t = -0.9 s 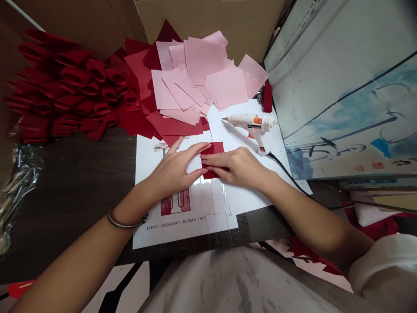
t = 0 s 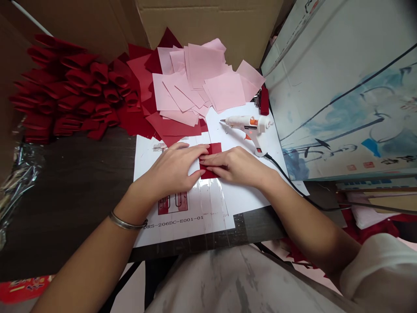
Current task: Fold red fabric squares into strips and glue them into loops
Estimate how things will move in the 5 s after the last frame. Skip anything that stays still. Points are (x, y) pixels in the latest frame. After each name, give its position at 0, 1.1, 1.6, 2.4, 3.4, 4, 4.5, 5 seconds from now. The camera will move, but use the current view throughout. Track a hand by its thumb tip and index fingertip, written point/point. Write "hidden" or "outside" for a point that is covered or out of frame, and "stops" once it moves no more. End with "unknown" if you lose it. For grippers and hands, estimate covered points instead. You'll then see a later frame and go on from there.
red fabric square: (210, 160) (211, 158) (211, 155) (211, 153) (210, 153) (203, 156) stops
white hot glue gun: (251, 126) (251, 126) (251, 126) (251, 122) (247, 127) (233, 138) (242, 132) (237, 135)
left hand: (202, 169)/(209, 154) (204, 167)/(210, 153) (201, 164)/(209, 150) (206, 160)/(208, 148) (205, 160)/(208, 148) (197, 156)/(201, 146) (193, 160)/(198, 147) (193, 161)/(199, 149)
right hand: (211, 167)/(198, 165) (220, 168)/(207, 162) (257, 133)/(288, 107) (247, 135)/(246, 132) (242, 139)/(243, 135) (231, 150)/(231, 148) (236, 144)/(236, 133) (234, 145)/(236, 146)

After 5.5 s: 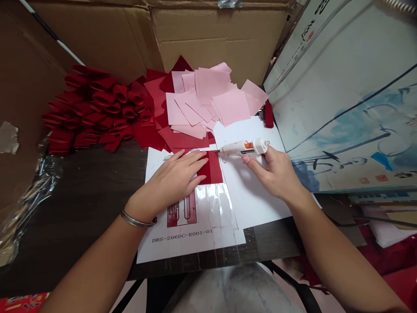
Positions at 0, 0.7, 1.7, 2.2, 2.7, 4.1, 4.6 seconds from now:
white hot glue gun: (247, 148) (242, 150) (243, 152) (244, 153) (253, 161) stops
right hand: (244, 158)/(245, 156) (242, 161)/(243, 158) (242, 163)/(243, 159) (243, 164)/(245, 162) (253, 170)/(268, 175) (253, 175)/(265, 178) (252, 172)/(270, 177)

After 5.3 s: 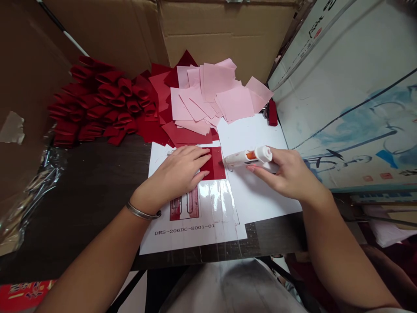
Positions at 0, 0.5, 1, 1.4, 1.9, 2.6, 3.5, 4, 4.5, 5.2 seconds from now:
white hot glue gun: (250, 157) (249, 156) (262, 134) stops
right hand: (249, 167)/(256, 168) (249, 166)/(254, 167) (254, 142)/(256, 136) (260, 142)/(290, 116) (236, 149)/(225, 160) (226, 162)/(217, 159) (216, 168)/(208, 156) (214, 170)/(207, 158) stops

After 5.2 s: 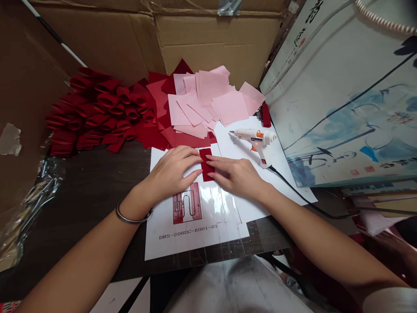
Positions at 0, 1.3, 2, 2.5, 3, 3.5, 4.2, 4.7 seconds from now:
red fabric square: (207, 164) (207, 165) (207, 165) (207, 165) (216, 162) (217, 168) stops
left hand: (200, 170)/(205, 163) (201, 169)/(207, 161) (196, 158)/(195, 157) (203, 157)/(201, 150) (217, 160)/(211, 147) (218, 160)/(218, 159) (215, 162)/(218, 161) (218, 164)/(221, 161)
right hand: (212, 174)/(204, 163) (211, 189)/(207, 178) (211, 190)/(207, 180) (210, 191)/(208, 181) (213, 176)/(212, 173) (212, 178)/(212, 179) (214, 176)/(211, 176) (216, 174)/(213, 167)

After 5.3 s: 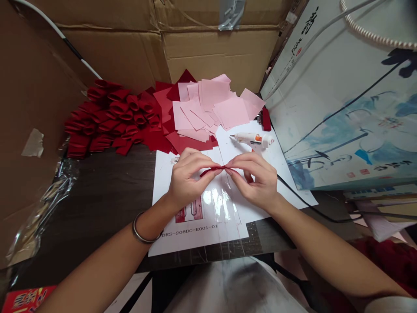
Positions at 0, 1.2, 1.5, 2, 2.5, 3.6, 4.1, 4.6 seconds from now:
left hand: (222, 171)/(222, 168) (221, 170)/(225, 168) (220, 170)/(224, 169) (216, 167)/(220, 167) (215, 164)/(219, 165) (221, 168)/(227, 166) (221, 170)/(225, 161) (217, 169)/(224, 161)

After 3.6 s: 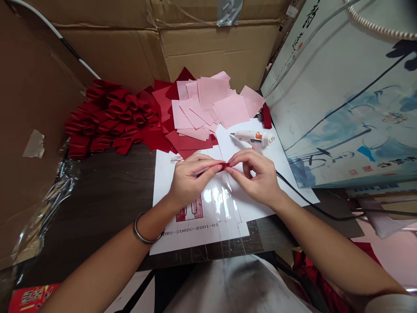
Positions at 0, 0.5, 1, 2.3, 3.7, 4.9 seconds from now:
red fabric square: (218, 166) (218, 164) (221, 164) (219, 165) (227, 145) (224, 151)
left hand: (221, 167)/(226, 164) (221, 169)/(225, 160) (217, 167)/(224, 160) (217, 168)/(222, 162) (219, 167)/(219, 168) (191, 145)/(194, 159)
right hand: (228, 168)/(231, 168) (230, 167)/(230, 169) (229, 168)/(224, 167) (234, 161)/(236, 161) (229, 155)/(234, 170) (230, 157)/(234, 170)

